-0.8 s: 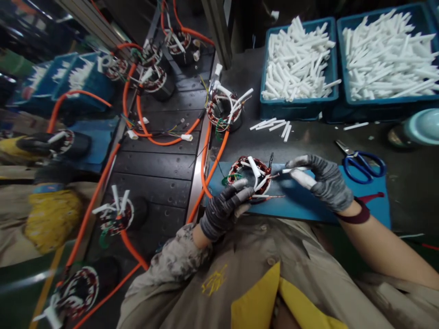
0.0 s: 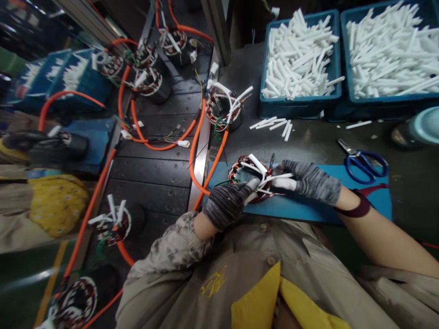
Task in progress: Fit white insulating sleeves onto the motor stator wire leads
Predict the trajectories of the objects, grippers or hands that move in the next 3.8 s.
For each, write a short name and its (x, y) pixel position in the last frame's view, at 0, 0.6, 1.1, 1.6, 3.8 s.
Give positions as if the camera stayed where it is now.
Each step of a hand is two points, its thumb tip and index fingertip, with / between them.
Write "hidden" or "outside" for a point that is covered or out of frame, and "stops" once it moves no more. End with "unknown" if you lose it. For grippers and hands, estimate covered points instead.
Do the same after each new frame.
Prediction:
white insulating sleeve: hidden hidden (300, 184) (274, 195) hidden
left hand: (254, 193)/(258, 180) (254, 193)/(257, 179) (256, 204)/(261, 192) (256, 200)/(262, 192) unknown
right hand: (272, 179)/(276, 184) (282, 134)/(281, 134) (294, 181)/(294, 176) (275, 197)/(269, 195) (299, 189)/(290, 188)

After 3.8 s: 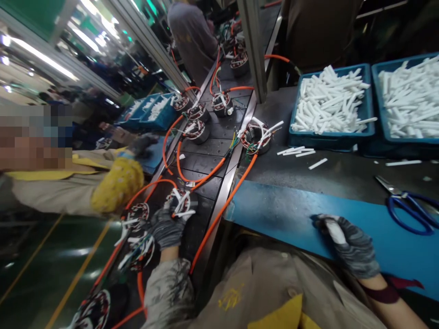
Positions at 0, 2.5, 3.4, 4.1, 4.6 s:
copper-wound stator with orange cable: (196, 130) hidden (271, 206) (273, 204) (267, 204)
right hand: (327, 220)/(317, 219) (317, 219)/(306, 215) (318, 216)/(311, 211) (281, 214)/(271, 204) (269, 210)/(267, 208)

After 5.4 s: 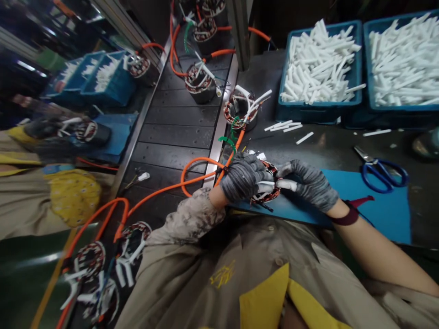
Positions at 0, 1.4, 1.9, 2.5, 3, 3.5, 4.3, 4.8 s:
copper-wound stator with orange cable: (264, 182) (265, 174) (265, 178) (265, 178) (263, 180) (266, 177) (267, 178) (221, 178)
white insulating sleeve: hidden (307, 189) (295, 187) (291, 182) (289, 183) (290, 183) (291, 183) (236, 172)
white insulating sleeve: hidden hidden hidden hidden hidden (299, 209) (274, 202) (227, 198)
left hand: (272, 188)/(267, 182) (248, 192)/(258, 182) (258, 198)/(265, 187) (261, 206)/(271, 186) (258, 201)/(268, 195) (261, 198)/(267, 196) (260, 199)/(266, 188) unknown
right hand: (278, 183)/(278, 177) (304, 191)/(299, 186) (297, 191)/(293, 185) (297, 143)/(291, 140) (283, 133)/(288, 132) (294, 209)/(289, 204) (278, 191)/(272, 221) unknown

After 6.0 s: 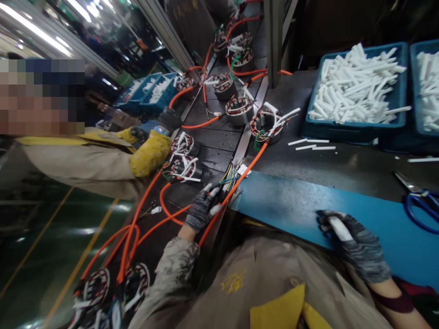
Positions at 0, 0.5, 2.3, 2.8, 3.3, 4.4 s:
copper-wound stator with orange cable: (238, 110) (238, 110) hidden (236, 140) (271, 191) (275, 189)
left hand: (217, 203)/(216, 190) (202, 224)/(206, 206) unknown

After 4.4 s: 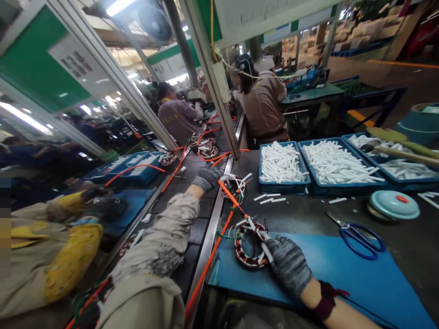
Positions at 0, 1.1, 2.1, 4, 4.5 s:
copper-wound stator with orange cable: (252, 245) (260, 250) (269, 260) (271, 267) (249, 242)
left hand: (224, 174)/(223, 174) (251, 226)/(249, 225) (274, 247)/(263, 241) (279, 265)/(274, 248) (255, 268)/(247, 254)
right hand: (266, 242)/(260, 234) (274, 225)/(275, 233) (278, 239)/(273, 234) (290, 260)/(286, 253) (272, 213)/(274, 203)

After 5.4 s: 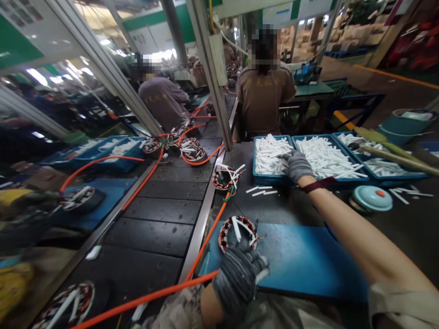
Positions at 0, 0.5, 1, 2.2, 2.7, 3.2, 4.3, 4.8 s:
bunch of white sleeves: (285, 159) (283, 197) (284, 202) (284, 206) stops
white insulating sleeve: hidden hidden hidden (265, 236) (259, 231) (264, 229) (263, 230) (257, 230)
left hand: (262, 267)/(268, 269) (264, 263)/(270, 259) (240, 263)/(246, 245) (245, 262)/(250, 242) (248, 261)/(253, 240) (249, 256)/(254, 246) (249, 260)/(252, 240) (244, 266)/(244, 234)
right hand: (281, 165)/(280, 157) (280, 205)/(276, 199) (281, 209)/(276, 198) (263, 236)/(262, 242) (261, 229)/(260, 229) (265, 212)/(263, 208) (270, 235)/(265, 258) (286, 246)/(280, 247)

